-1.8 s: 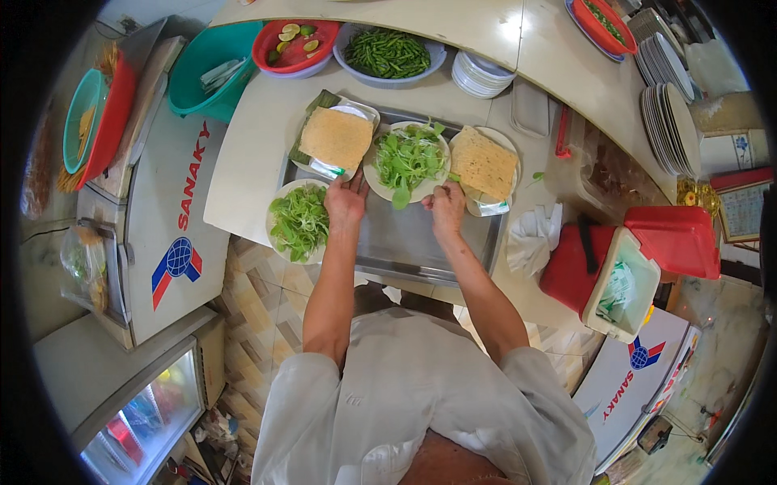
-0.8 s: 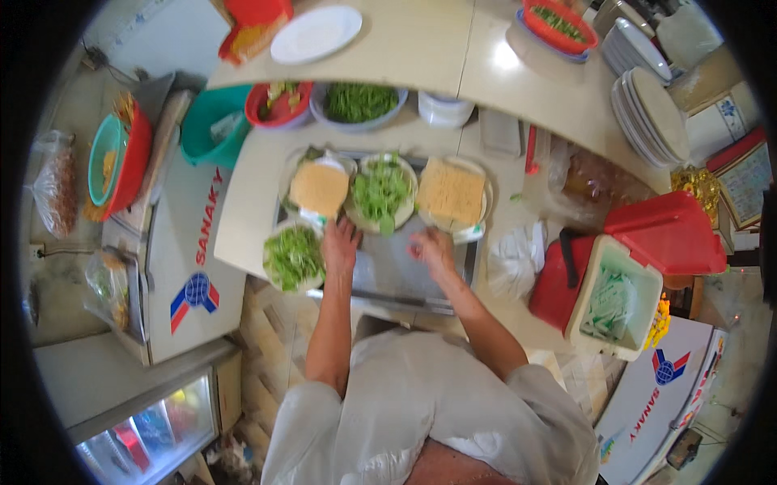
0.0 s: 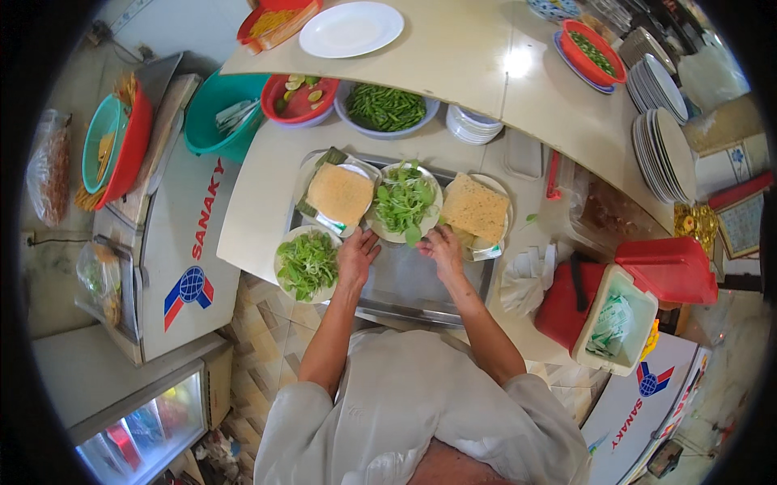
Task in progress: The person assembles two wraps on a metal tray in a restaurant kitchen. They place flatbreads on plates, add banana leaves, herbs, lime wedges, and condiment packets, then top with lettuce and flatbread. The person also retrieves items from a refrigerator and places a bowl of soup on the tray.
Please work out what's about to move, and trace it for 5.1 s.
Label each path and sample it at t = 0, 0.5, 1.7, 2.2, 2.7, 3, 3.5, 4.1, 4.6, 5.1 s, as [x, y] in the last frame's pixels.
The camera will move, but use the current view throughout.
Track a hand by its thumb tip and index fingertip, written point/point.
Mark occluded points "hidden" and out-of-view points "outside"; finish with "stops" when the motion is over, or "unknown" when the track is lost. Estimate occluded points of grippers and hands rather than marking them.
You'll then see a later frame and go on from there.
white wiping cloth: [527, 279] [527, 279] [534, 271] [514, 266] [525, 275] stops
left hand: [356, 230]/[363, 229] [366, 228]/[370, 227] [367, 249]/[367, 246] [364, 269]/[367, 269] [405, 245]/[403, 238] [417, 186]/[414, 171] [434, 73]/[421, 46] [437, 71]/[423, 49] [439, 76]/[429, 53] [439, 83]/[431, 59]
right hand: [429, 230]/[426, 227] [432, 236]/[432, 236] [521, 282]/[540, 271] [521, 267]/[523, 264] [520, 258]/[537, 246] [543, 167]/[563, 153] [567, 145]/[584, 136] [570, 140]/[582, 128] [525, 20]/[537, 25] [549, 1]/[552, 12]

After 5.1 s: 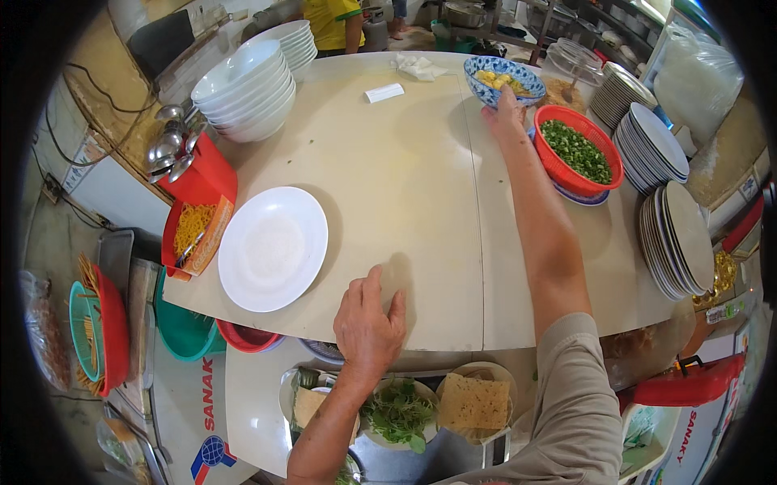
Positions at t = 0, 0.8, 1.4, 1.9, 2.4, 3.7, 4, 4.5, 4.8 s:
blue patterned bowl of soup: [504, 81] [507, 217] [480, 482] [472, 477] [473, 467] [473, 476] stops
left hand: [396, 296]/[376, 268] [396, 270]/[376, 250] outside outside/[333, 483] [295, 469]/[288, 459] [355, 479]/[336, 471] [361, 481]/[353, 475] outside/[196, 476] unknown
right hand: [502, 81]/[507, 91] [539, 220]/[518, 197] [514, 479]/[507, 457] [498, 476]/[491, 458] [501, 466]/[498, 449] [592, 443]/[622, 417] [593, 443]/[620, 418] [587, 443]/[622, 427] [594, 431]/[621, 412]

